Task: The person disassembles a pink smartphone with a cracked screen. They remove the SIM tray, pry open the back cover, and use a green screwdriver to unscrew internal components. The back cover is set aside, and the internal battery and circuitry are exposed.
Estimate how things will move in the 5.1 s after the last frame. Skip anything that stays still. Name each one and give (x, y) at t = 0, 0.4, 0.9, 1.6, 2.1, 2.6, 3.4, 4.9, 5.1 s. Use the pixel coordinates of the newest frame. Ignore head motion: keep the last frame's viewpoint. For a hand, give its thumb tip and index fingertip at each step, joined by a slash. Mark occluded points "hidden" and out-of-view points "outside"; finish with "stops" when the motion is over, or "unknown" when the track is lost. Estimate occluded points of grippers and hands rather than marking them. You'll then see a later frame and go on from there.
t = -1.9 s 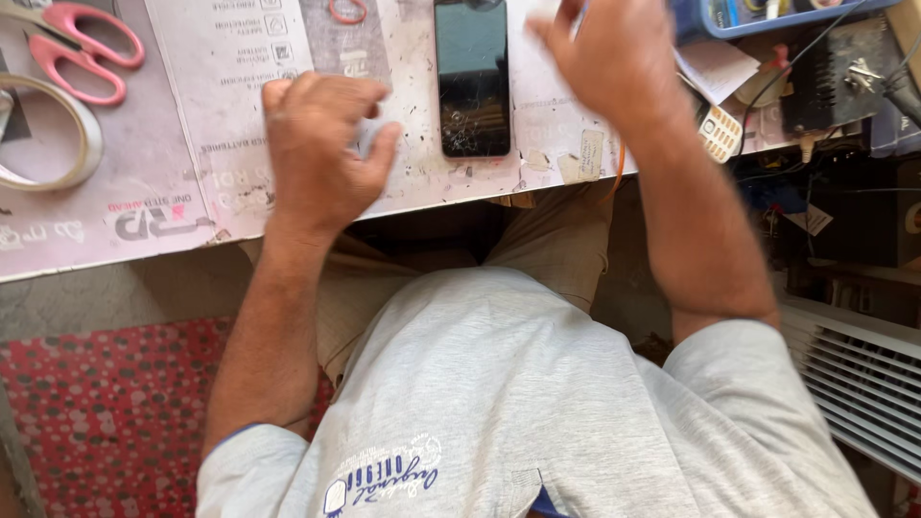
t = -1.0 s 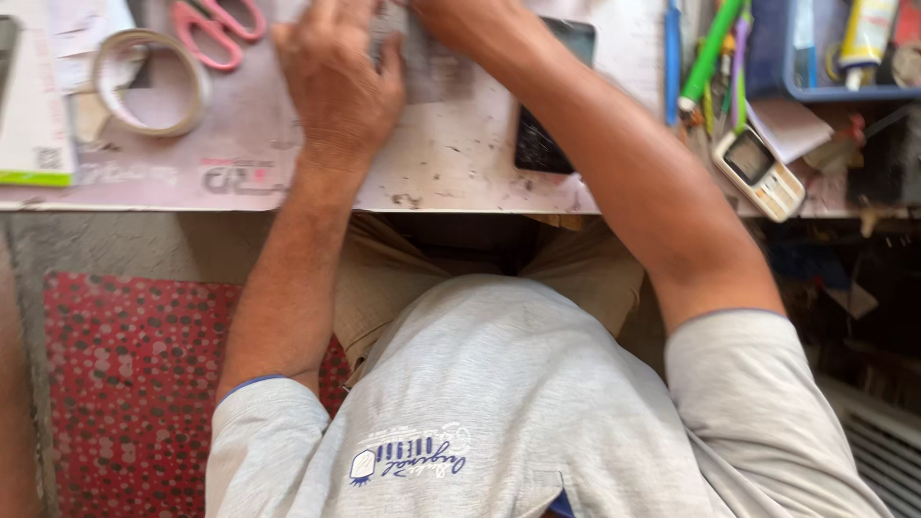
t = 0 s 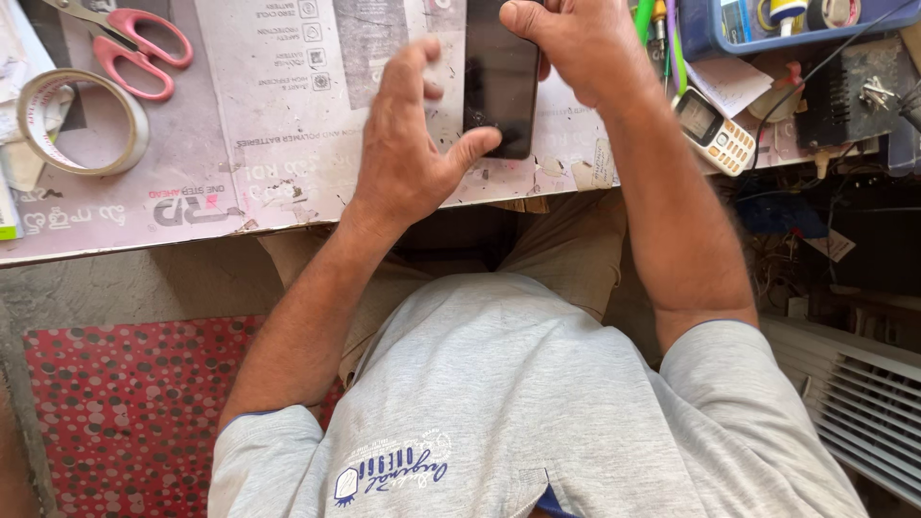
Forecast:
pink smartphone with cracked screen: (501, 72) (400, 70) (408, 89) (405, 87) (407, 89) (411, 82) (409, 67) (392, 65) (387, 62)
left hand: (497, 151)/(439, 57) (351, 35)/(433, 22) (337, 35)/outside (317, 46)/(409, 8) (343, 47)/(414, 21) (342, 42)/(418, 10) (363, 48)/(399, 25) (291, 23)/(389, 32) (292, 18)/(391, 35)
right hand: (505, 10)/(513, 23) (406, 201)/(409, 102) (329, 103)/outside (432, 166)/(441, 134) (431, 165)/(439, 143) (407, 192)/(400, 142) (468, 122)/(453, 107) (450, 126)/(446, 115) (447, 121)/(444, 110)

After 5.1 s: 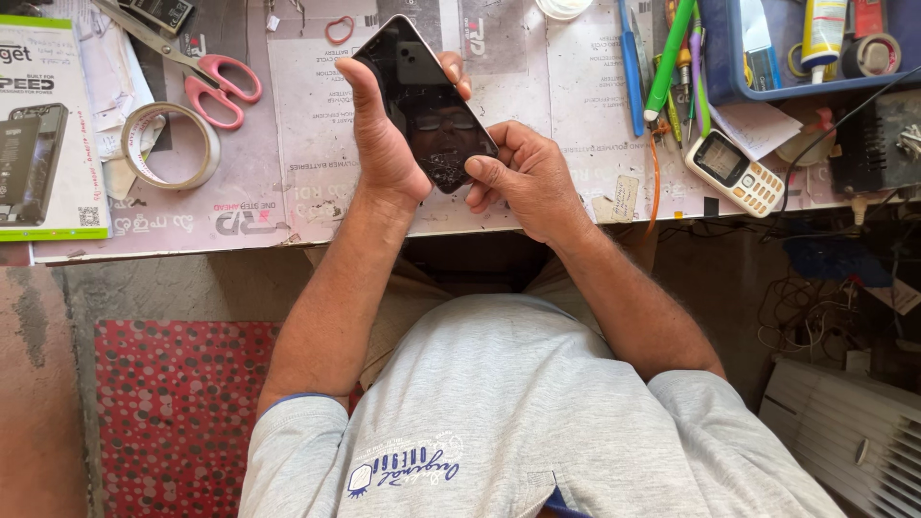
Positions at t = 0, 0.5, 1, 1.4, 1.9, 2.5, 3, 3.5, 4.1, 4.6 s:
left hand: (343, 73)/(427, 85) (351, 74)/(434, 87) (357, 76)/(435, 87) (357, 74)/(439, 87) (361, 75)/(440, 89) (360, 76)/(439, 89) (363, 78)/(443, 87) (350, 86)/(437, 68) (372, 95)/(434, 87) (373, 98)/(443, 92)

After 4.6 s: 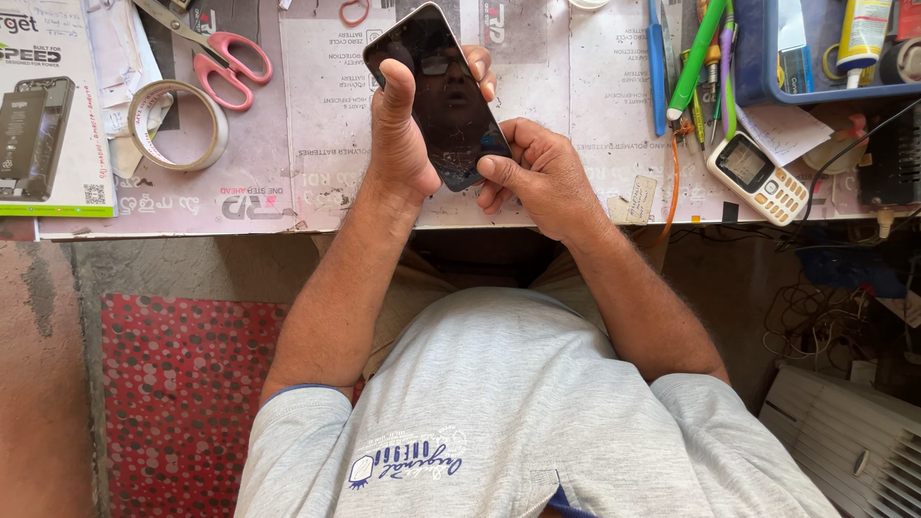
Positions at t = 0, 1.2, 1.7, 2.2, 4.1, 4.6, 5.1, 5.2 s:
pink smartphone with cracked screen: (439, 96) (441, 97) (430, 88) (428, 97) (506, 177) stops
left hand: (387, 80)/(461, 76) (384, 69)/(460, 76) (331, 41)/(459, 18) (325, 44)/(460, 28) unknown
right hand: (484, 160)/(478, 149) (489, 152)/(479, 141) (460, 173)/(453, 153) (473, 178)/(476, 160) (485, 256)/(511, 219) (467, 246)/(459, 235) (477, 237)/(461, 210) (469, 234)/(455, 208)

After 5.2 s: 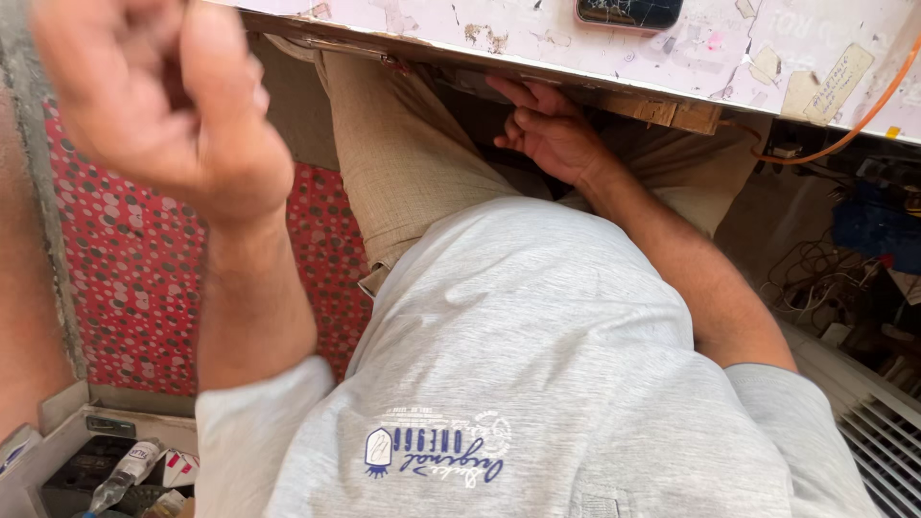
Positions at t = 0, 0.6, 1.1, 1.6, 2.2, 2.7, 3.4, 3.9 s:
pink smartphone with cracked screen: (629, 11) (629, 11) (629, 11) (629, 11) (629, 11) outside outside outside
SIM ejector pin on orange rubber-band tether: hidden hidden (444, 105) (662, 203) (759, 128) (661, 102) (706, 79) (677, 50)
left hand: (241, 17)/(224, 10) (469, 108)/(479, 109) (479, 108)/(512, 149) (398, 124)/(433, 161) (533, 170)/(515, 158) outside outside outside
right hand: (517, 114)/(504, 73) (488, 175)/(476, 92) (534, 196)/(528, 185) outside/(914, 281) outside outside outside outside

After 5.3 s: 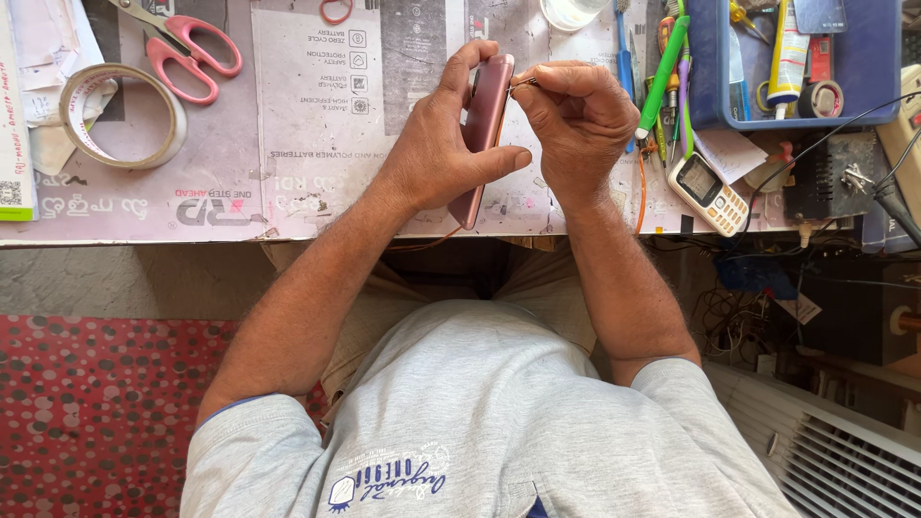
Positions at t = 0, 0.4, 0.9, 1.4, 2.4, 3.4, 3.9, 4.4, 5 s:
pink smartphone with cracked screen: (482, 141) (479, 142) (473, 144) (475, 145) (476, 144) (475, 144) (473, 146) (473, 146) (452, 106)
SIM ejector pin on orange rubber-band tether: (502, 127) (501, 120) (499, 118) (503, 116) (502, 115) (502, 114) (499, 114) (502, 113) (533, 194)
left hand: (523, 160)/(485, 42) (528, 162)/(487, 47) (525, 158)/(480, 46) (527, 162)/(480, 47) (525, 164)/(479, 47) (518, 165)/(483, 47) (523, 163)/(480, 44) (519, 164)/(480, 47) (443, 97)/(466, 29)
right hand: (522, 88)/(542, 81) (509, 92)/(527, 93) (516, 92)/(528, 94) (518, 91)/(535, 94) (514, 90)/(530, 93) (510, 90)/(522, 92) (506, 89)/(521, 92) (517, 88)/(528, 91) (571, 107)/(588, 76)

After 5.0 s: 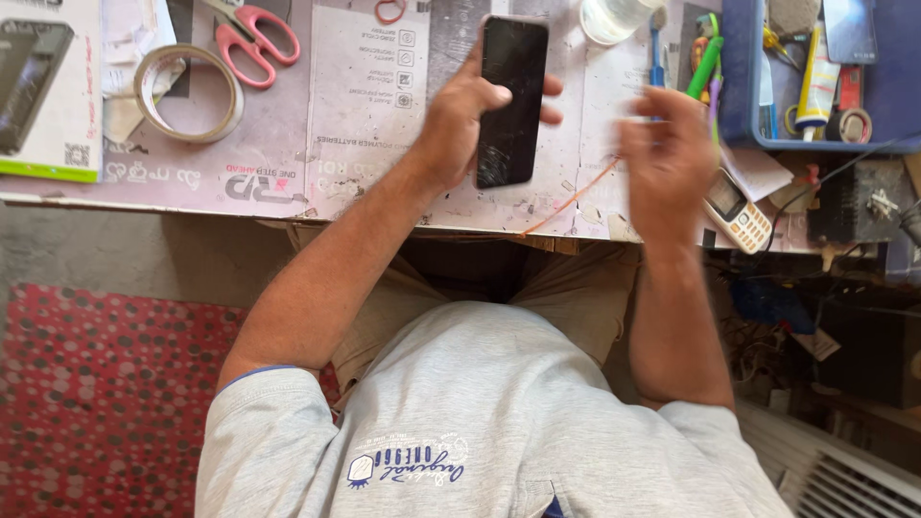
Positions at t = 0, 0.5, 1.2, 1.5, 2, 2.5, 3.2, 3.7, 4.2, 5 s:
pink smartphone with cracked screen: (511, 102) (531, 115) (527, 126) (526, 122) (533, 124) (534, 118) (610, 131) (583, 119) (585, 115) (570, 136)
SIM ejector pin on orange rubber-band tether: (576, 196) (551, 221) stops
small SIM tray: hidden hidden hidden hidden (498, 92) (476, 77) hidden hidden outside outside
left hand: (501, 96)/(528, 35) (477, 53)/(494, 36) (483, 75)/(467, 33) (478, 68)/(458, 36) (489, 62)/(492, 74) (452, 45)/(458, 59) (390, 66)/(377, 42) (429, 95)/outside (560, 81)/(571, 25) (550, 103)/(540, 79)
right hand: (621, 115)/(641, 86) (546, 118)/(528, 95) (528, 143)/(530, 102) (530, 134)/(530, 100) (537, 133)/(538, 102) (537, 130)/(539, 101) (613, 141)/(616, 100) (597, 132)/(593, 92) (624, 106)/(543, 111) (565, 176)/(544, 84)

